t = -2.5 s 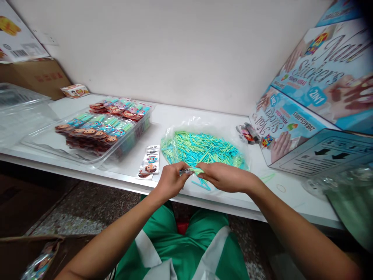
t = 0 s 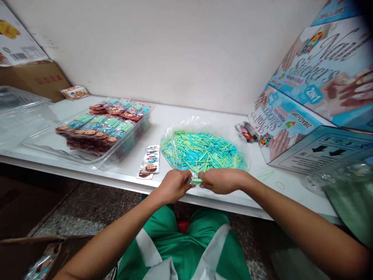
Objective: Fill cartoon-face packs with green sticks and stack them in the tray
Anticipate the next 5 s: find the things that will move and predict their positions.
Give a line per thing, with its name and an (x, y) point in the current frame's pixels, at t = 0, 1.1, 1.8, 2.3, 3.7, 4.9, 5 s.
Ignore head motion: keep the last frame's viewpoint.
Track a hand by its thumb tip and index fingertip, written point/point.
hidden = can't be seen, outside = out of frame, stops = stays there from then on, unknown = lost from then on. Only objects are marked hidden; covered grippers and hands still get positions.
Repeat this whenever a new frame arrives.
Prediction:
cartoon-face pack: (192, 180) (190, 179) (190, 189) (189, 193) (193, 200) stops
bunch of green sticks: (197, 180) (200, 179) (195, 175) (190, 172) (194, 175) stops
left hand: (193, 185)/(190, 184) (192, 180)/(192, 179) (202, 183)/(199, 189) (198, 176)/(200, 177) (200, 179)/(204, 179) stops
right hand: (201, 187)/(204, 187) (206, 185)/(209, 188) (193, 170)/(199, 174) (195, 161)/(193, 167) (200, 166)/(198, 172) (201, 171)/(196, 162) (201, 171)/(195, 162)

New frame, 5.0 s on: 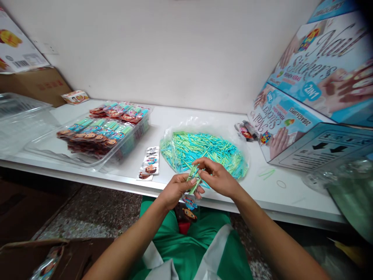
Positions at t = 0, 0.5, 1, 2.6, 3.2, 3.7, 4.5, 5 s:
cartoon-face pack: (190, 201) (186, 181) (186, 179) (73, 130) stops
cartoon-face pack: (151, 162) (151, 162) (151, 162) (151, 162) (151, 162) (158, 172) (177, 199) (177, 200)
bunch of green sticks: (194, 177) (189, 169) (188, 173) hidden hidden hidden hidden hidden
left hand: (197, 180)/(203, 181) (194, 177)/(195, 172) (192, 182)/(191, 169) (94, 130)/(90, 129) (151, 160)/(142, 158) unknown
right hand: (200, 172)/(193, 162) (199, 172)/(198, 153) (204, 169)/(203, 145) (202, 168)/(199, 163) (203, 173)/(199, 168) (206, 175)/(201, 172) (187, 190)/(188, 197) (195, 176)/(204, 173)

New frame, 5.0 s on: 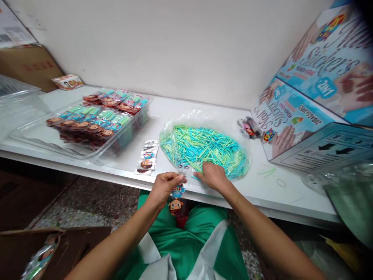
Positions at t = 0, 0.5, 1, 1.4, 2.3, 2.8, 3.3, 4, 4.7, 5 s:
cartoon-face pack: (177, 198) (188, 194) (182, 188) (176, 181) (196, 183) (186, 175) (185, 183) (182, 190) (183, 176) (182, 182)
bunch of green and blue sticks: hidden hidden hidden (209, 152) (205, 161) (199, 165) (202, 162) (202, 166) (198, 171) (199, 171)
left hand: (185, 177)/(185, 182) (186, 195)/(191, 199) unknown
right hand: (196, 172)/(204, 169) (204, 172)/(203, 168) (205, 160)/(203, 160) (209, 148)/(211, 149) (206, 153)/(199, 159) (201, 169)/(203, 171) (201, 167)/(204, 171) (203, 173)/(207, 175) (202, 178)/(204, 177) (202, 179)/(206, 179)

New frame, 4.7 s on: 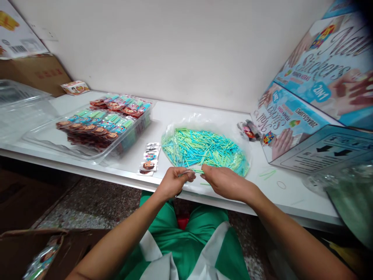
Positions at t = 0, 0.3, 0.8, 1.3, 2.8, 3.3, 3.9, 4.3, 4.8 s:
cartoon-face pack: (184, 176) (183, 181) (185, 176) (190, 177) (196, 187) (189, 202) stops
bunch of green and blue sticks: (199, 171) (200, 171) (197, 174) (196, 177) (202, 181) (196, 176) stops
left hand: (195, 173)/(197, 177) (198, 176)/(195, 177) (192, 176)/(191, 180) (189, 178)/(194, 177) (201, 186)/(198, 192) (204, 183)/(202, 187) (197, 178)/(200, 184) stops
right hand: (203, 178)/(204, 177) (202, 178)/(206, 179) (202, 182)/(205, 181) (201, 183)/(201, 179) (202, 189)/(191, 172) (190, 163)/(187, 161) (199, 172)/(198, 174) stops

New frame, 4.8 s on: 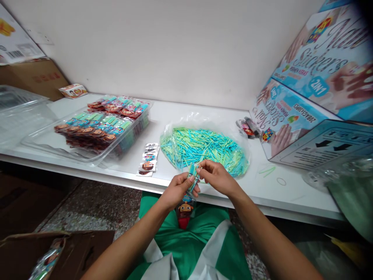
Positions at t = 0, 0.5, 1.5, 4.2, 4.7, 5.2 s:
cartoon-face pack: (188, 198) (188, 199) (188, 200) (72, 120) (67, 123) (67, 123)
cartoon-face pack: (149, 159) (149, 159) (149, 159) (149, 159) (149, 159) (161, 171)
left hand: (196, 176)/(199, 182) (196, 178)/(200, 184) (197, 179)/(202, 185) (89, 114)/(85, 115) (149, 154)/(139, 152) unknown
right hand: (198, 170)/(197, 171) (197, 170)/(195, 172) (199, 173)/(196, 167) (199, 172)/(195, 166) (198, 179)/(194, 174) (201, 179)/(196, 174)

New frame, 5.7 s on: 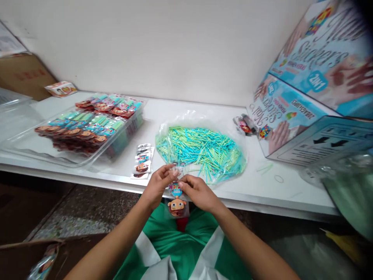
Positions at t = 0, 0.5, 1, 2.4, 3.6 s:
cartoon-face pack: (177, 195) (175, 199) (173, 200) (187, 189) (177, 177)
bunch of mostly blue sticks: hidden hidden hidden (204, 152) (199, 161)
left hand: (178, 174)/(178, 170) (182, 179)/(182, 181) (181, 183)/(180, 183) (196, 174)/(195, 175) (189, 170)/(186, 170)
right hand: (180, 183)/(179, 188) (187, 182)/(188, 188) (188, 161)/(186, 161) (202, 146)/(200, 149) (200, 167)/(203, 170)

